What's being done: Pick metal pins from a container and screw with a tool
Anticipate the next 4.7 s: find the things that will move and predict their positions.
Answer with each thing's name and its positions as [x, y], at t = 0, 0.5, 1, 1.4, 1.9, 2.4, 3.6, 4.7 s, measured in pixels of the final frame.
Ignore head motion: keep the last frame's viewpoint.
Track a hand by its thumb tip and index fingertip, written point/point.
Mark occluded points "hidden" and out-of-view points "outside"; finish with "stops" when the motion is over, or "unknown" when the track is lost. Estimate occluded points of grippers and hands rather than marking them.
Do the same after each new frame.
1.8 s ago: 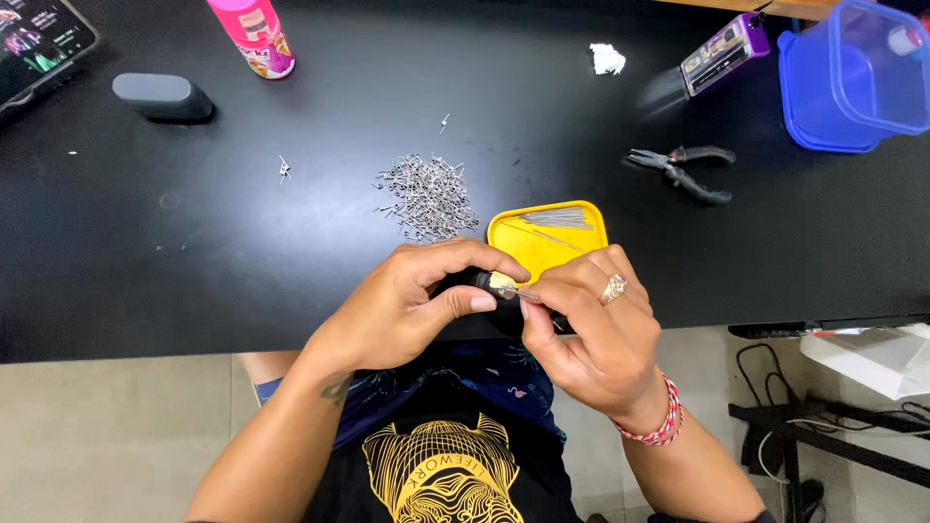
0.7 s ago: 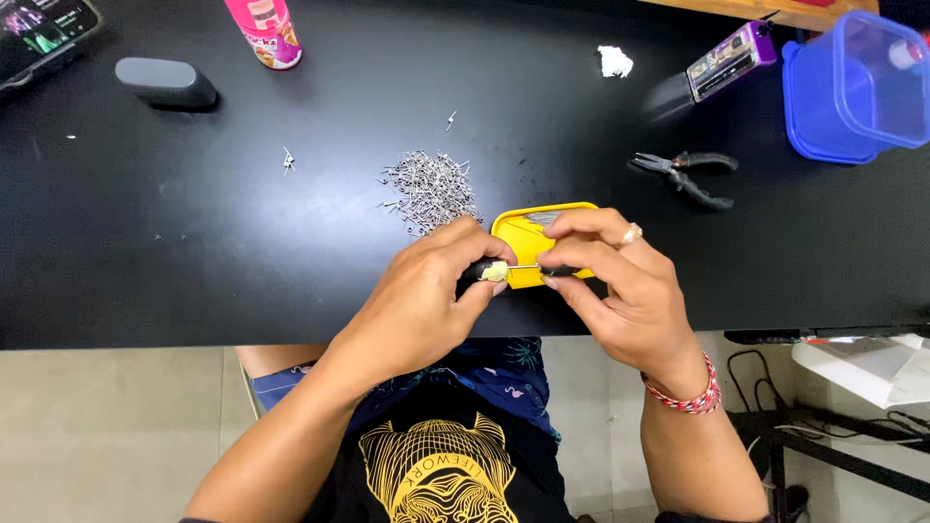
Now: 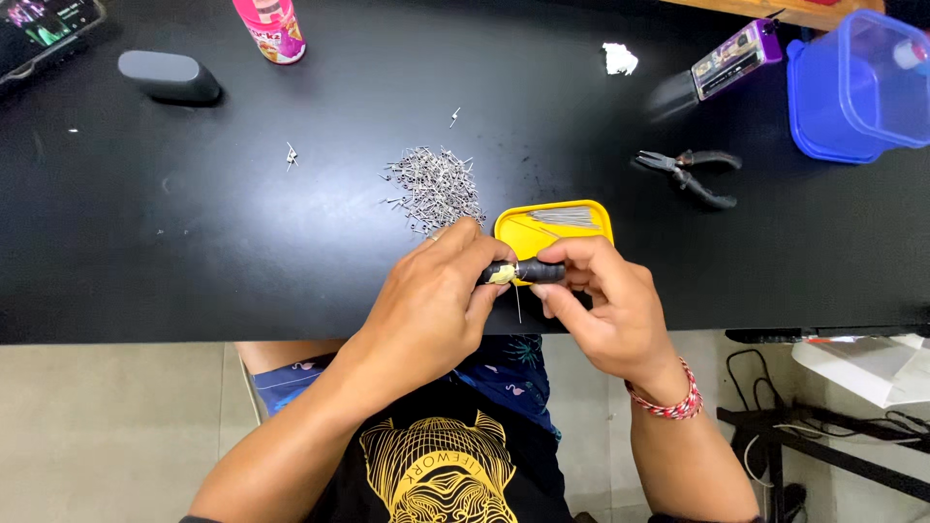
black-handled tool with yellow tip: [493, 273] [491, 270] [503, 269] [513, 266] [510, 262] [466, 248] [510, 284] [495, 270]
black cylindrical twisting tool: [541, 272] [539, 270] [544, 269] [544, 264] [550, 261] [657, 233] [592, 320] [548, 260]
thin metal pin: [517, 301] [512, 300] [516, 292] [518, 276] [521, 256] [523, 235] hidden hidden
thin metal pin: hidden hidden hidden hidden hidden hidden [554, 303] [526, 266]
left hand: [495, 285]/[508, 265] [503, 284]/[501, 262] [490, 274]/[521, 257] [495, 261]/[525, 257] [500, 258]/[525, 253] [496, 264]/[496, 235] [514, 296]/[548, 273] [506, 281]/[517, 260]
right hand: [541, 289]/[547, 261] [536, 288]/[543, 260] [529, 295]/[554, 263] [546, 272]/[549, 248] [540, 267]/[550, 245] [635, 241]/[657, 221] [557, 297]/[564, 305] [551, 272]/[537, 275]

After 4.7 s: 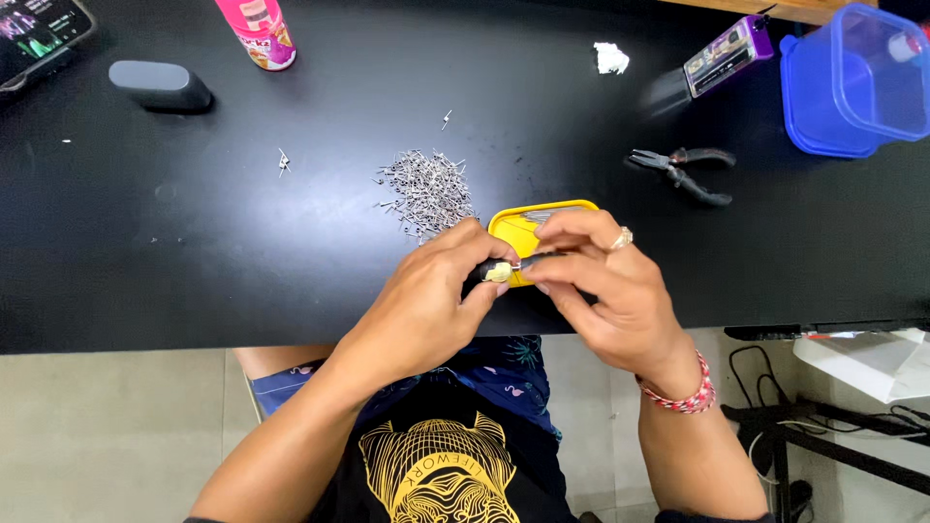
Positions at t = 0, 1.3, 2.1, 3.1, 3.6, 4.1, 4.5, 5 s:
black-handled tool with yellow tip: [487, 272] [501, 264] [469, 250] [454, 250] [467, 257] [491, 279] [479, 275] [470, 266]
black cylindrical twisting tool: [539, 261] [541, 261] [617, 231] [598, 247] [590, 253] [584, 312] [574, 302] [549, 260]
thin metal pin: [517, 267] [516, 259] [528, 239] hidden hidden hidden hidden hidden
thin metal pin: hidden hidden hidden [543, 236] [536, 234] [528, 292] [526, 273] [509, 262]
left hand: [498, 283]/[509, 261] [486, 265]/[514, 250] [497, 267]/[496, 233] [483, 264]/[483, 235] [497, 273]/[500, 234] [500, 286]/[531, 267] [502, 298]/[508, 258] [483, 281]/[500, 262]
right hand: [543, 273]/[528, 277] [538, 271]/[542, 253] [616, 251]/[630, 229] [571, 237]/[577, 241] [564, 254]/[574, 262] [542, 290]/[529, 300] [534, 286]/[525, 287] [540, 275]/[544, 250]

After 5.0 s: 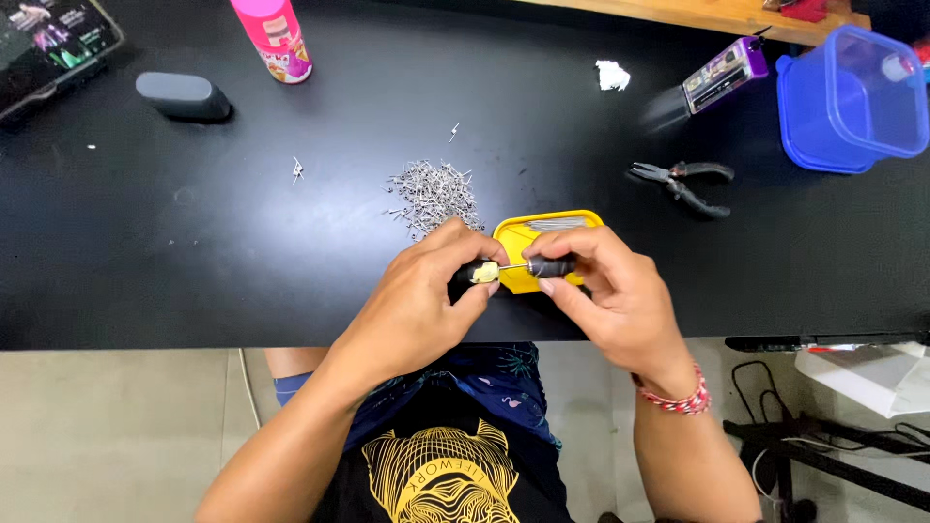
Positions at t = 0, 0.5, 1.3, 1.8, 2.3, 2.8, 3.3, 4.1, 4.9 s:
black-handled tool with yellow tip: [474, 272] [489, 279] [503, 275] [500, 269] [479, 255] [382, 221] [455, 248] [493, 265] [494, 277]
black cylindrical twisting tool: [551, 266] [535, 277] [537, 274] [536, 262] [590, 241] [594, 240] [598, 240] [603, 287] [580, 307]
thin metal pin: [511, 267] [511, 292] [513, 290] [521, 269] [529, 246] hidden hidden hidden hidden
thin metal pin: hidden hidden hidden hidden hidden hidden [551, 233] [542, 276] [536, 278]
left hand: [487, 286]/[503, 268] [493, 290]/[503, 270] [494, 273]/[519, 268] [493, 263]/[515, 262] [502, 270]/[502, 239] [406, 228]/[386, 219] [481, 275]/[478, 229] [497, 279]/[522, 254] [512, 298]/[515, 273]
right hand: [542, 281]/[545, 256] [534, 293]/[536, 266] [562, 241]/[553, 325] [529, 261]/[535, 239] [588, 255]/[592, 223] [574, 230]/[573, 229] [579, 233]/[579, 233] [572, 268]/[573, 275] [539, 290]/[541, 287]

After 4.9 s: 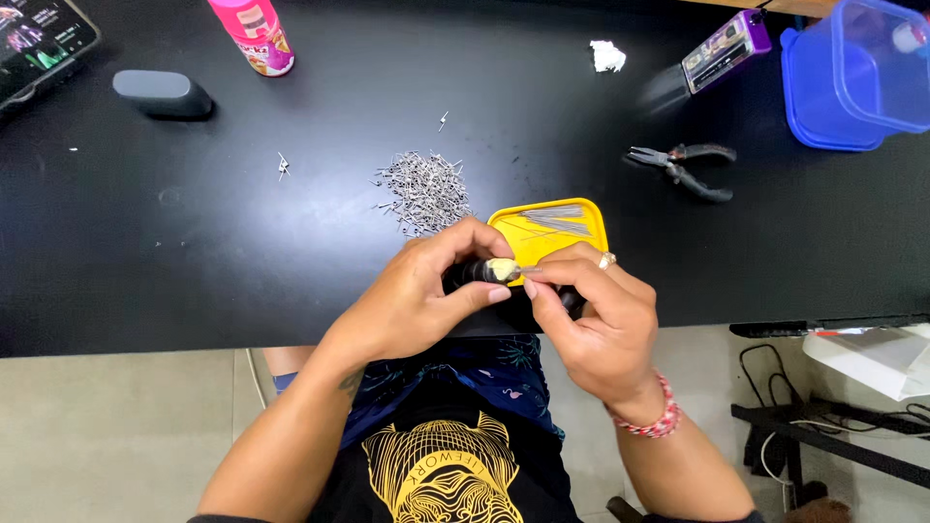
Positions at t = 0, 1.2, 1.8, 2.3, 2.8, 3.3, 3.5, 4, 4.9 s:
black-handled tool with yellow tip: [482, 270] [486, 267] [492, 265] [500, 264] [488, 257] [387, 220] [413, 227] [491, 277] [470, 268]
black cylindrical twisting tool: [571, 299] [533, 263] [530, 262] [532, 263] [548, 253] [596, 229] [595, 246] [592, 305] [545, 286]
thin metal pin: [525, 270] [510, 290] [510, 263] [511, 261] [520, 255] hidden hidden hidden hidden
thin metal pin: hidden hidden hidden hidden hidden hidden [544, 223] [535, 289] [508, 258]
left hand: [502, 291]/[504, 265] [486, 281]/[497, 260] [485, 273]/[505, 245] [486, 263]/[525, 248] [494, 270]/[502, 241] [405, 233]/[374, 230] [440, 232]/[427, 215] [496, 291]/[529, 266] [483, 278]/[501, 259]
right hand: [529, 282]/[530, 280] [537, 281]/[533, 252] [533, 259]/[533, 266] [543, 237]/[550, 303] [540, 262]/[539, 243] [576, 229]/[573, 225] [568, 225]/[567, 224] [563, 289]/[565, 296] [519, 295]/[522, 273]

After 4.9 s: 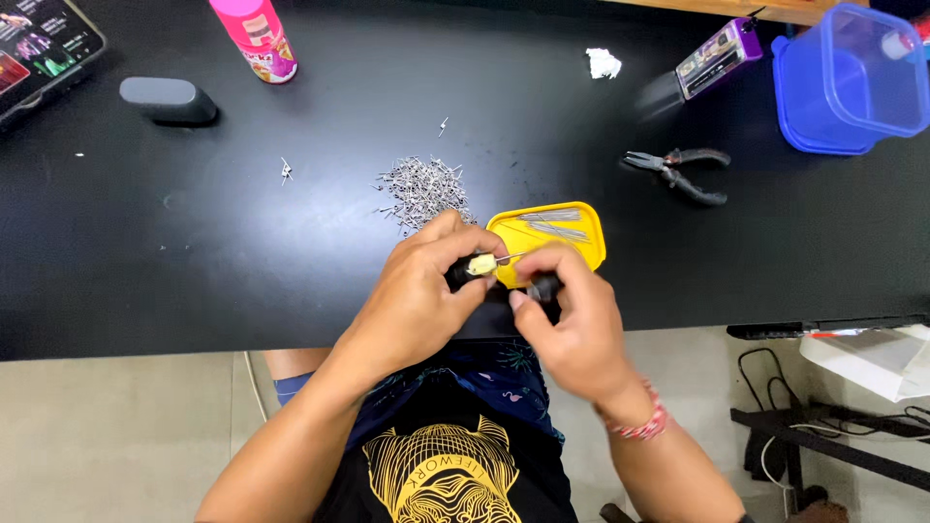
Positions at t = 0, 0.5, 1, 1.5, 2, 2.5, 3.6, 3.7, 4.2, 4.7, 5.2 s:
black-handled tool with yellow tip: [469, 269] [483, 272] [501, 278] [505, 276] [504, 268] [478, 256] [496, 281] [496, 281] [494, 279] [475, 269] [488, 274]
black cylindrical twisting tool: [543, 286] [527, 265] [532, 274] [543, 274] [541, 261] [603, 235] [584, 312] [584, 311] [582, 313] [545, 285] [546, 263]
thin metal pin: [507, 259] [510, 268] [512, 289] [518, 286] [524, 266] [530, 244] hidden hidden hidden hidden hidden
thin metal pin: hidden hidden hidden hidden hidden hidden [531, 293] [530, 294] [528, 290] [513, 260] [520, 269]
left hand: [483, 279]/[500, 260] [498, 283]/[506, 267] [499, 281]/[523, 258] [500, 272]/[525, 266] [500, 264]/[522, 258] [502, 271]/[503, 243] [502, 292]/[535, 271] [500, 294]/[533, 270] [498, 291]/[530, 273] [485, 277]/[503, 261] [500, 286]/[510, 263]
right hand: [518, 296]/[521, 274] [532, 276]/[522, 274] [549, 251]/[537, 303] [566, 238]/[549, 318] [535, 265]/[542, 242] [601, 246]/[612, 225] [545, 295]/[545, 297] [544, 295]/[540, 296] [541, 292]/[533, 293] [518, 289]/[525, 273] [543, 275]/[528, 279]

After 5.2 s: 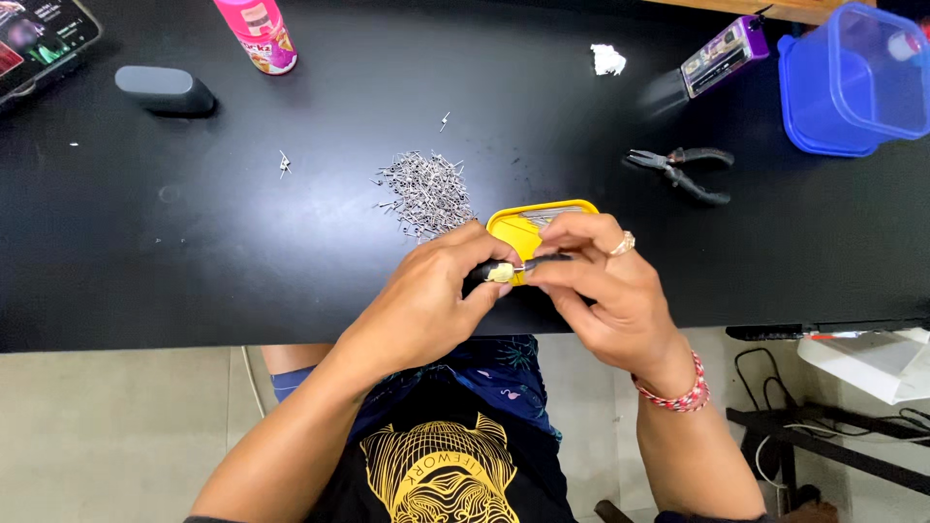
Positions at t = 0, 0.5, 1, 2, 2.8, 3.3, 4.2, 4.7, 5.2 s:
black-handled tool with yellow tip: [488, 272] [498, 273] [500, 261] [499, 260] [424, 233] [496, 281] [473, 267] [491, 276] [491, 279]
black cylindrical twisting tool: [546, 261] [543, 270] [539, 259] [544, 261] [594, 235] [585, 316] [554, 259] [539, 272] [539, 278]
thin metal pin: [520, 267] [521, 291] [515, 257] [523, 259] hidden hidden hidden hidden hidden
thin metal pin: hidden hidden hidden hidden hidden [540, 299] [513, 260] [514, 277] [515, 302]
left hand: [500, 284]/[511, 262] [497, 285]/[509, 263] [491, 266]/[511, 252] [497, 271]/[508, 247] [461, 252]/[452, 218] [500, 293]/[533, 269] [484, 281]/[497, 260] [494, 286]/[506, 267] [494, 288]/[506, 272]
right hand: [543, 274]/[529, 278] [541, 283]/[541, 256] [537, 272]/[544, 248] [546, 260]/[539, 258] [575, 228]/[576, 228] [553, 294]/[554, 302] [552, 275]/[554, 251] [542, 288]/[541, 263] [541, 290]/[542, 269]

